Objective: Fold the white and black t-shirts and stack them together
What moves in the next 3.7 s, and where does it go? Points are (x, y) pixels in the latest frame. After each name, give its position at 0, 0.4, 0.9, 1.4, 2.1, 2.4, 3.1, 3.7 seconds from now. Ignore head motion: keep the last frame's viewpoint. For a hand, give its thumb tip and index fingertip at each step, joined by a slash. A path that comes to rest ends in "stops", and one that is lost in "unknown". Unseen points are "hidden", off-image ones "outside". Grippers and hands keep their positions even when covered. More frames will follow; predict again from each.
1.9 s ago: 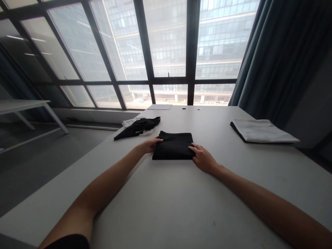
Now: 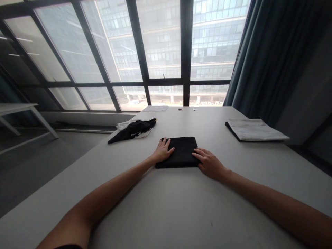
folded black t-shirt: (178, 152) (178, 152) (178, 152) (178, 152) (178, 152) (178, 152) (178, 152) (187, 150)
left hand: (174, 148)/(169, 139) (168, 142)/(166, 137) (181, 147)/(178, 140) (181, 147)/(178, 140) (177, 144)/(175, 138) (177, 144)/(175, 138) (180, 146)/(180, 139) (170, 138)/(168, 131)
right hand: (200, 163)/(191, 154) (201, 167)/(192, 157) (187, 144)/(187, 138) (193, 140)/(191, 135) (186, 142)/(185, 137) (190, 143)/(190, 138) (188, 147)/(185, 143) (194, 141)/(190, 136)

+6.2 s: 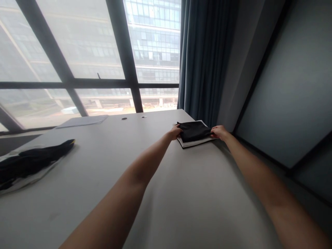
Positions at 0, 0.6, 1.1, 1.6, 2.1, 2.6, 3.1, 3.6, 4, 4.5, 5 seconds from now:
black t-shirt with white lettering: (29, 163) (29, 163) (29, 163) (29, 163) (29, 163) (29, 163) (29, 163) (29, 163) (29, 163) (29, 163) (21, 172)
left hand: (185, 129)/(180, 123) (188, 133)/(188, 132) (194, 136)/(194, 134) (177, 126)/(176, 122) (135, 171)/(140, 162) (116, 195)/(125, 180) (117, 195)/(125, 181) (116, 193)/(124, 182) (116, 191)/(124, 181) (49, 173)/(49, 162) (48, 172)/(48, 168)
right hand: (210, 132)/(211, 129) (213, 133)/(211, 130) (204, 134)/(203, 132) (201, 129)/(200, 124) (146, 162)/(145, 155) (136, 176)/(134, 168) (145, 174)/(133, 167) (141, 173)/(132, 170) (143, 175)/(134, 172) stops

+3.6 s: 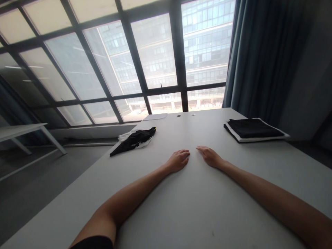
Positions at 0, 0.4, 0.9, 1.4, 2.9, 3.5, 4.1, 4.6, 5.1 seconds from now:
black t-shirt with white lettering: (134, 140) (134, 140) (134, 140) (133, 140) (139, 140) (139, 140) (149, 144) (149, 143) (167, 149)
left hand: (188, 159)/(191, 154) (188, 158)/(191, 154) (151, 140)/(150, 135) (149, 140)/(148, 139) (158, 143)/(156, 140) (160, 144)/(160, 143) (175, 145)/(176, 145) (162, 144)/(162, 145) (183, 154)/(183, 156)

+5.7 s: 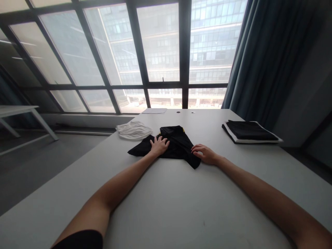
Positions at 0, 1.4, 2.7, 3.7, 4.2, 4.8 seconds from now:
black t-shirt with white lettering: (170, 145) (177, 152) (197, 144) (191, 159) (185, 141) (185, 140)
left hand: (169, 141)/(167, 139) (175, 149)/(178, 144) (174, 147)/(181, 147) (158, 136)/(154, 136) (166, 118)/(164, 116) (184, 151)/(186, 144)
right hand: (193, 153)/(191, 154) (180, 139)/(170, 133) (217, 141)/(216, 139) (211, 132)/(209, 132) (204, 114)/(205, 111) (202, 137)/(196, 136)

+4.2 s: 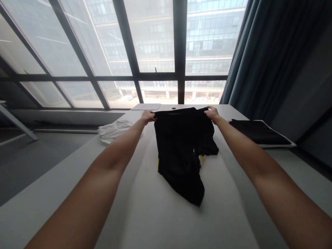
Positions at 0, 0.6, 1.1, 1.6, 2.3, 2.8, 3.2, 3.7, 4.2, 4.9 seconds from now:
black t-shirt with white lettering: (182, 145) (183, 147) (191, 147) (198, 158) (199, 164) (199, 172) (198, 172) (200, 173) (192, 168) (194, 174)
left hand: (159, 118)/(157, 116) (180, 164)/(184, 153) (168, 161)/(176, 157) (171, 190)/(182, 186) (151, 179)/(153, 180) (172, 179)/(170, 165) (174, 187)/(174, 176) (166, 169)/(156, 172) (131, 164)/(133, 160) (164, 189)/(174, 175)
right hand: (203, 114)/(204, 109) (201, 141)/(194, 139) (225, 136)/(218, 137) (240, 156)/(235, 155) (251, 156)/(244, 153) (221, 165)/(221, 158) (243, 153)/(238, 151) (259, 155)/(259, 156) (257, 157)/(255, 158) (232, 186)/(223, 171)

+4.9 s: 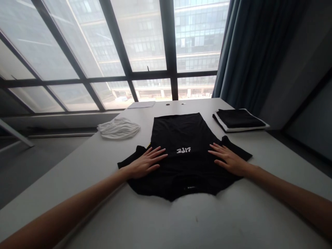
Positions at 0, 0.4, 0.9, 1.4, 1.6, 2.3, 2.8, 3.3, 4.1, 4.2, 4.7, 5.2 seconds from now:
left hand: (160, 167)/(168, 156) (166, 199)/(171, 196) (180, 149)/(183, 141) (169, 125)/(168, 121) (172, 123)/(170, 120) (162, 120)/(160, 118) (172, 126)/(171, 123) (180, 140)/(180, 133) (177, 154)/(176, 145) (177, 159)/(179, 148) (183, 174)/(189, 157) (186, 176)/(191, 157)
right hand: (215, 160)/(209, 151) (217, 189)/(212, 187) (185, 144)/(181, 139) (187, 125)/(188, 122) (180, 124)/(181, 121) (194, 119)/(196, 116) (187, 124)/(188, 121) (179, 138)/(177, 132) (195, 148)/(195, 140) (199, 148)/(198, 140) (192, 162)/(188, 150) (191, 165)/(187, 153)

